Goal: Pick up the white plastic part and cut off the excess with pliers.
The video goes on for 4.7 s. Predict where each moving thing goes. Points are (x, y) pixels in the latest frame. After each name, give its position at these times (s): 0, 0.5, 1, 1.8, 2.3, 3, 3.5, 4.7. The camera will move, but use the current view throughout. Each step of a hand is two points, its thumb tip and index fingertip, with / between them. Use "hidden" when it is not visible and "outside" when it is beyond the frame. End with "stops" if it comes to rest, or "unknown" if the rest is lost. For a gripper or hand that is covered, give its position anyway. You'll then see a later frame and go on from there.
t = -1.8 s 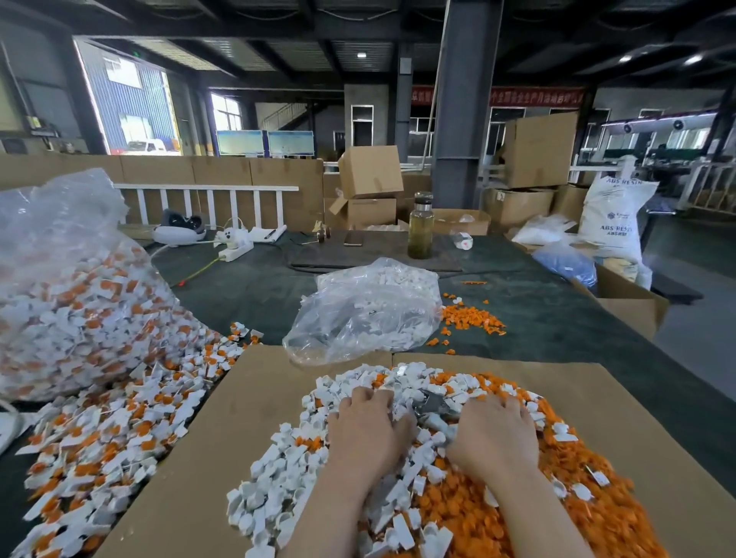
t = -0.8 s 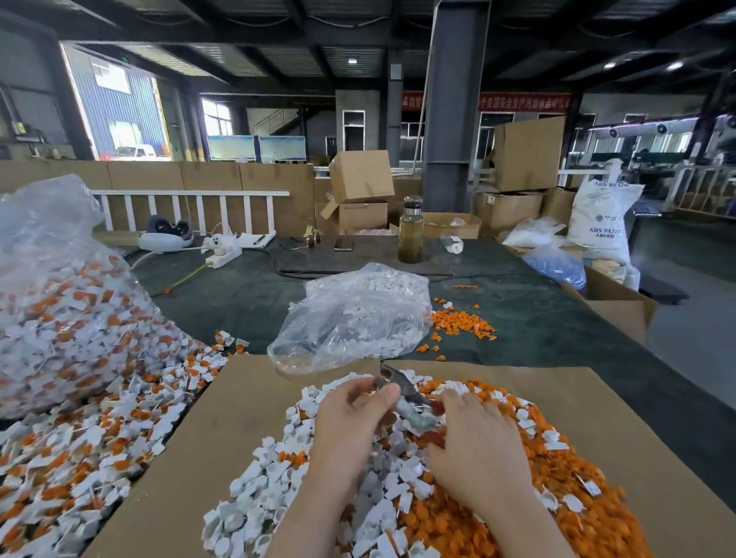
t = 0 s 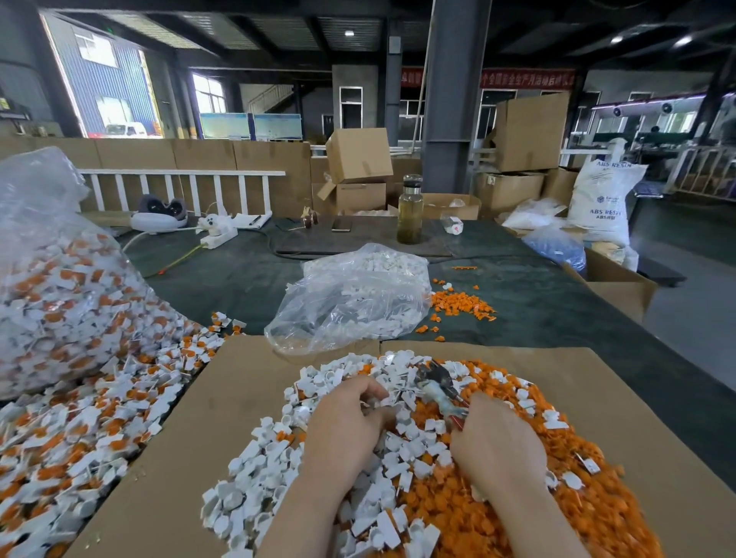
metal pliers with taped red handles: (443, 394) (445, 378) (424, 405) (438, 348) (445, 344) (440, 347) (436, 348) (431, 343)
white plastic part with orange insert: hidden (380, 379) (374, 379) (389, 379) (401, 377) (409, 376) (410, 373) (394, 368)
left hand: (398, 402)/(389, 394) (385, 383)/(377, 380) (379, 377)/(382, 363) (399, 388)/(392, 371) (410, 381)/(389, 359) (416, 377)/(404, 357) (416, 375)/(406, 353) (396, 367)/(379, 348)
right hand: (454, 415)/(462, 408) (451, 396)/(458, 400) (442, 426)/(447, 430) (418, 378)/(418, 377) (422, 374)/(426, 374) (420, 376)/(432, 389) (420, 376)/(428, 389) (412, 376)/(414, 381)

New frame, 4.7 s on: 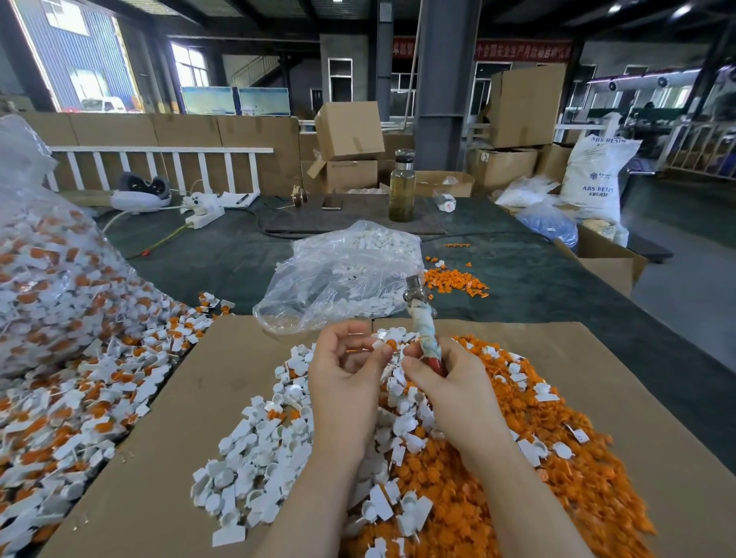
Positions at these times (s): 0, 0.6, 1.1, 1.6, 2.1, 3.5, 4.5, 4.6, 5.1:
metal pliers with taped red handles: (422, 320) (397, 361) (395, 362) (394, 367) (432, 348) (416, 375) (430, 329) (432, 325) (442, 318)
white plastic part with orange insert: (384, 345) (359, 337) (358, 338) (355, 340) (184, 361) hidden hidden hidden hidden
left hand: (387, 345)/(369, 326) (362, 339)/(340, 319) (361, 340)/(339, 318) (358, 341)/(347, 322) (189, 365)/(191, 359) (357, 370)/(362, 357) (401, 359)/(396, 338) (393, 343)/(395, 341) (400, 347)/(403, 348)
right hand: (403, 353)/(405, 359) (394, 399)/(400, 391) (405, 403)/(394, 399) (405, 398)/(402, 401) (439, 378)/(441, 380) (433, 397)/(438, 391) (419, 360)/(424, 354) (419, 356)/(426, 353) (418, 353)/(425, 344)

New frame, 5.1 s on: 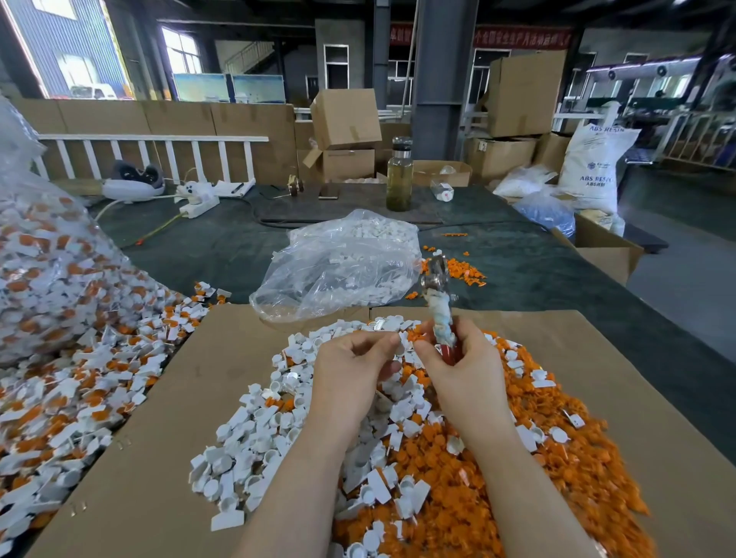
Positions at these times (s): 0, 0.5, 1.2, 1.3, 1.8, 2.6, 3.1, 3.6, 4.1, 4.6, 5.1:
metal pliers with taped red handles: (439, 305) (439, 305) (430, 307) (431, 307) (426, 307) (403, 340) (400, 344) (397, 350) (394, 348) (423, 316) (430, 313)
white plastic part with orange insert: (401, 336) (403, 336) (406, 338) (402, 337) (399, 338) (363, 318) (362, 318) (359, 317) (356, 317) (403, 337) (406, 346)
left hand: (398, 334)/(400, 334) (405, 345)/(402, 338) (410, 345)/(413, 341) (406, 343)/(408, 340) (406, 339)/(402, 341) (367, 322)/(367, 322) (368, 324)/(366, 322) (365, 324)/(365, 322) (362, 325)/(362, 322) (402, 339)/(401, 346) (404, 357)/(413, 343)
right hand: (415, 339)/(423, 331) (414, 339)/(431, 324) (412, 343)/(424, 324) (412, 345)/(422, 329) (413, 344)/(419, 327) (400, 383)/(408, 373) (401, 386)/(402, 372) (398, 386)/(390, 372) (401, 385)/(397, 381) (407, 347)/(416, 352) (412, 343)/(419, 353)

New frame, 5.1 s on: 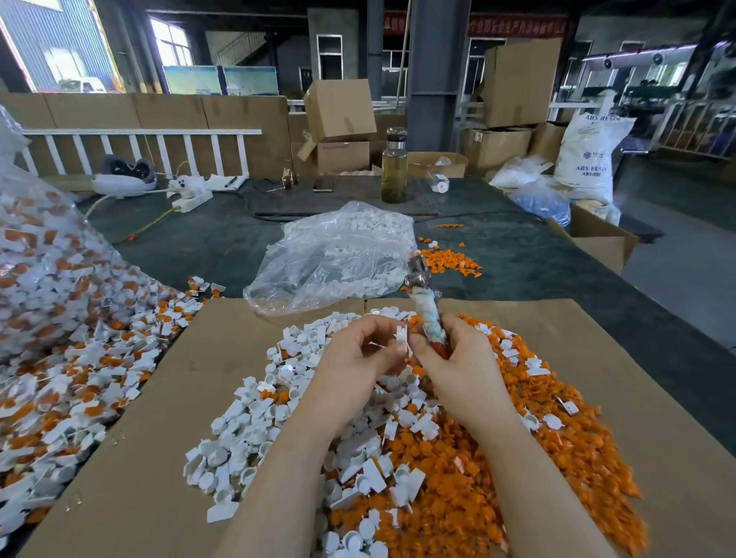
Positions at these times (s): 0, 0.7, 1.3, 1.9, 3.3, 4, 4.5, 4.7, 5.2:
metal pliers with taped red handles: (425, 301) (417, 300) (411, 309) (465, 293) (558, 310) (443, 325) (400, 348) (416, 316) (425, 296)
white plastic part with orange insert: hidden hidden hidden hidden (362, 320) (368, 327) (369, 331) (365, 323) (378, 321)
left hand: (400, 347)/(408, 332) (386, 319)/(378, 366) (392, 316)/(382, 368) (338, 296)/(331, 356) (362, 314)/(372, 332) (368, 321)/(373, 321) (371, 325)/(371, 324) (369, 325)/(363, 326) (380, 322)/(376, 326)
right hand: (408, 332)/(414, 343) (399, 335)/(410, 351) (398, 345)/(410, 360) (441, 320)/(450, 339) (561, 346)/(571, 353) (455, 353)/(460, 364) (420, 369)/(421, 362) (415, 342)/(422, 349) (399, 320)/(404, 324)

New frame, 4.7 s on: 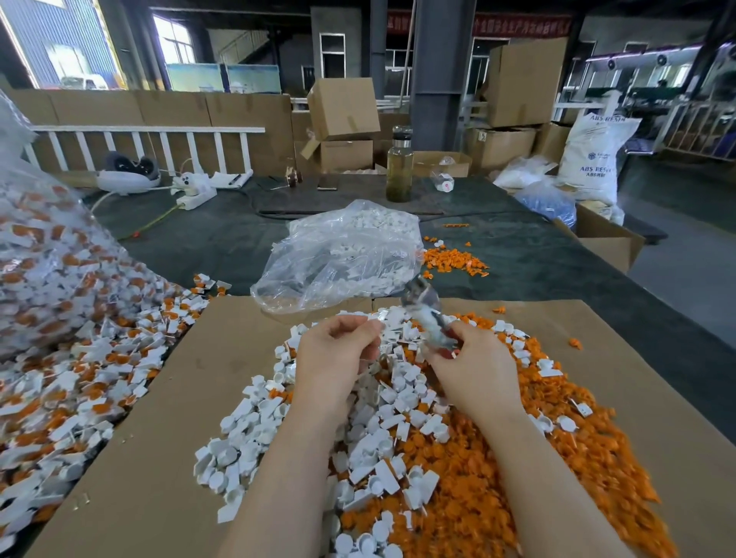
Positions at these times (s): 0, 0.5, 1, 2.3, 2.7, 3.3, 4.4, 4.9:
metal pliers with taped red handles: (428, 315) (439, 295) (442, 298) (422, 305) (426, 294) (422, 310) (402, 337) (441, 329)
white plastic part with orange insert: (377, 322) (391, 320) (411, 319) (379, 312) (398, 315) (382, 311) (364, 308) (318, 319)
left hand: (381, 324)/(375, 325) (393, 321)/(389, 325) (416, 320)/(408, 315) (380, 312)/(378, 312) (394, 315)/(392, 317) (382, 313)/(382, 312) (367, 313)/(365, 311) unknown
right hand: (427, 342)/(434, 349) (412, 320)/(418, 323) (419, 318)/(432, 328) (408, 334)/(405, 335) (404, 315)/(414, 323) (407, 341)/(416, 345) (413, 374)/(403, 374) (447, 357)/(451, 367)

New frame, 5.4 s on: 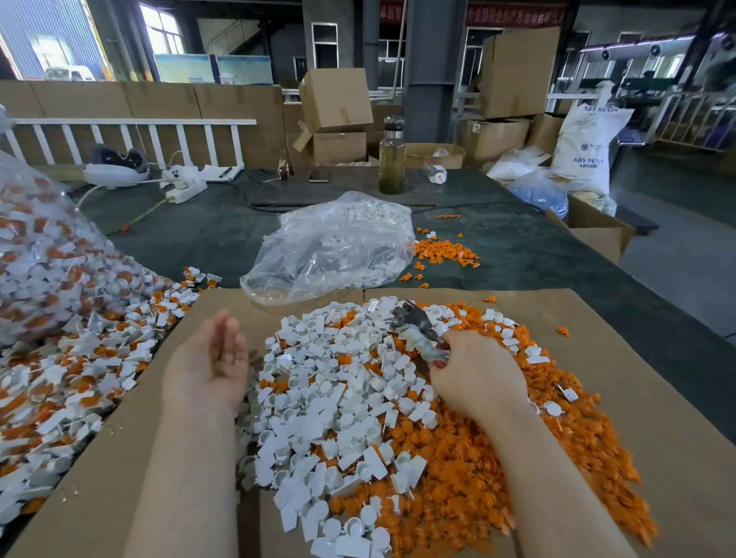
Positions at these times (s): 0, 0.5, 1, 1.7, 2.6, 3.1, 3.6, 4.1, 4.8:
metal pliers with taped red handles: (421, 334) (408, 346) (411, 346) (424, 293) (422, 287) (422, 288) (419, 282) (417, 284) (405, 319)
white plastic part with orange insert: (263, 319) (225, 328) stops
white plastic part with orange insert: hidden hidden hidden (390, 318) (397, 315) (401, 316) (390, 311) (381, 307) (362, 295)
left hand: (214, 320)/(221, 314) (325, 345)/(323, 330) (319, 337)/(316, 330) (392, 319)/(390, 313) (402, 313)/(400, 305) (405, 316)/(410, 312) (391, 313)/(391, 307) (386, 308)/(383, 303) (370, 300)/(367, 291)
right hand: (432, 357)/(441, 358) (433, 366)/(432, 360) (440, 367)/(442, 368) (399, 317)/(416, 328) (405, 320)/(418, 308) (405, 318)/(419, 306) (407, 320)/(408, 304) (405, 320)/(402, 308) (401, 364)/(400, 353)

